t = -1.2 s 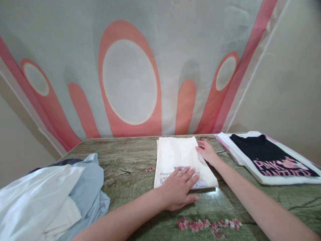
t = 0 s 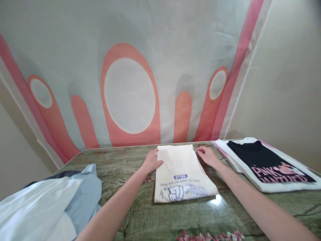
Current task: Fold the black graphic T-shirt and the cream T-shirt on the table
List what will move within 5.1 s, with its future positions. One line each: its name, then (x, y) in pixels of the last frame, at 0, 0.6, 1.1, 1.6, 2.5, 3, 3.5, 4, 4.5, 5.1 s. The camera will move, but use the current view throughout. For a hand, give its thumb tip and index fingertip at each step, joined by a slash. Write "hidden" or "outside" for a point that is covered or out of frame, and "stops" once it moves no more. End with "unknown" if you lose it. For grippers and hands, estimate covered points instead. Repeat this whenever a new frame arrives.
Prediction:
cream T-shirt with purple print: (181, 171) (179, 172) (178, 173) (177, 173) (181, 172) (181, 172) (182, 168) (179, 161) (181, 164) (181, 164)
left hand: (163, 162)/(161, 152) (157, 149)/(155, 143) (155, 152)/(154, 146) (158, 151)/(157, 143) (182, 174)/(179, 162) (185, 207)/(188, 189) (197, 197)/(204, 187) (186, 180)/(191, 174) (179, 174)/(180, 164) (179, 175)/(180, 164)
right hand: (199, 152)/(196, 151) (191, 143)/(192, 141) (191, 146)/(188, 141) (195, 142)/(191, 137) (181, 150)/(182, 144) (183, 152)/(184, 146) (184, 149)/(185, 144) (189, 145)/(189, 142) (210, 173)/(207, 166) (207, 176)/(203, 170)

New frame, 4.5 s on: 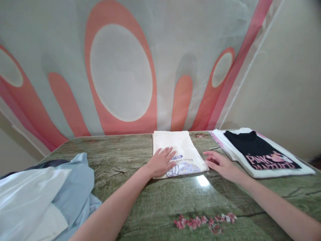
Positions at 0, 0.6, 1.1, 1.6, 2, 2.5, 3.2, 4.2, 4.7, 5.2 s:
cream T-shirt with purple print: (178, 153) (178, 153) (175, 150) (177, 153) (177, 155) (177, 154) (177, 156) (179, 155) (191, 157) (186, 178)
left hand: (176, 163)/(177, 153) (176, 164)/(177, 153) (176, 165)/(174, 150) (157, 152)/(157, 146) (154, 150)/(155, 144) (156, 151)/(155, 142) (164, 146)/(162, 140) (176, 150)/(177, 151) (169, 149)/(171, 151) outside/(187, 203)
right hand: (207, 161)/(204, 155) (204, 164)/(200, 159) (175, 162)/(175, 150) (190, 154)/(190, 151) (186, 137)/(189, 133) (184, 133)/(182, 133) (200, 154)/(196, 151) (189, 167)/(186, 169) (229, 162)/(217, 160) unknown

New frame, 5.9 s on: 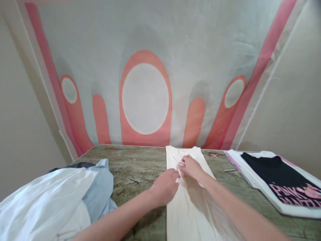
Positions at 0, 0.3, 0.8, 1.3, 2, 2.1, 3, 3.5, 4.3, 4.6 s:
left hand: (178, 185)/(181, 178) (175, 163)/(171, 156) (175, 163)/(172, 157) (175, 163)/(172, 158) (163, 152)/(167, 147) (162, 149)/(166, 144) (169, 145)/(169, 145) (170, 146)/(171, 146) (179, 157)/(176, 149) (176, 155)/(173, 149)
right hand: (181, 166)/(183, 163) (183, 162)/(183, 163) (206, 153)/(207, 155) (210, 153)/(208, 152) (187, 155)/(191, 155) (187, 155)/(191, 156) (194, 152)/(192, 151) (195, 157)/(194, 157) stops

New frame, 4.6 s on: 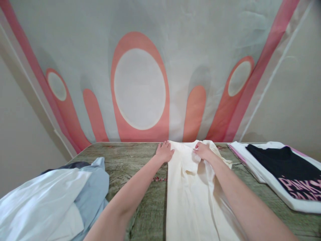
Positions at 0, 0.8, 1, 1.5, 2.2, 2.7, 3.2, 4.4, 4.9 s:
cream T-shirt with purple print: (196, 186) (200, 192) (200, 193) (201, 194) (201, 193) (200, 189) (201, 189) (202, 191) (204, 192)
left hand: (175, 150)/(172, 144) (184, 165)/(181, 156) (183, 165)/(181, 156) (184, 166)/(181, 156) (183, 167)/(182, 157) (186, 169)/(182, 157) (186, 169)/(182, 157) unknown
right hand: (195, 151)/(196, 149) (193, 172)/(189, 168) (194, 175)/(190, 171) (199, 170)/(198, 176) (198, 171)/(195, 173) (203, 151)/(201, 150) (202, 149)/(201, 149) (201, 162)/(199, 157) (199, 163)/(192, 157)

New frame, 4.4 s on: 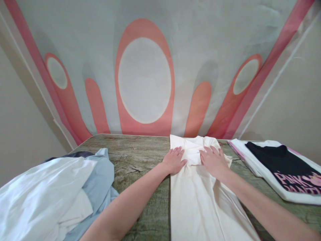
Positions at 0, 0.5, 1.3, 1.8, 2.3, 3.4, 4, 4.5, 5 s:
cream T-shirt with purple print: (203, 181) (204, 183) (202, 184) (204, 185) (204, 191) (205, 192) (204, 193) (205, 186) (204, 186)
right hand: (203, 155)/(201, 151) (200, 157)/(194, 151) (190, 164)/(193, 170) (196, 164)/(197, 168) (193, 176)/(195, 180) (197, 177)/(201, 184) (196, 185)/(204, 191) (200, 164)/(191, 158) (200, 161)/(195, 160)

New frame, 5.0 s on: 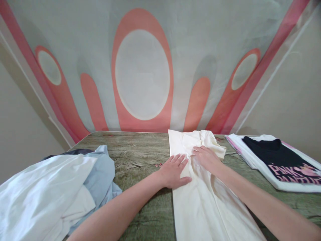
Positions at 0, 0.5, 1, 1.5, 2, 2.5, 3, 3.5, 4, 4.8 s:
cream T-shirt with purple print: (203, 179) (202, 180) (202, 180) (199, 177) (194, 172) (198, 174) (199, 176) (199, 176) (199, 176) (198, 169)
left hand: (192, 180)/(189, 161) (193, 181)/(191, 162) (185, 169)/(184, 156) (174, 140)/(169, 132) (167, 132)/(167, 130) (181, 168)/(181, 160) (187, 178)/(185, 163) (190, 186)/(186, 164) (190, 186)/(187, 164) (190, 169)/(189, 155)
right hand: (198, 156)/(194, 155) (201, 165)/(191, 163) (212, 176)/(205, 180) (207, 154)/(208, 148) (198, 144)/(199, 140) (198, 147)/(196, 142) (190, 174)/(186, 166) (192, 178)/(189, 174) (198, 173)/(195, 172) (200, 165)/(197, 162)

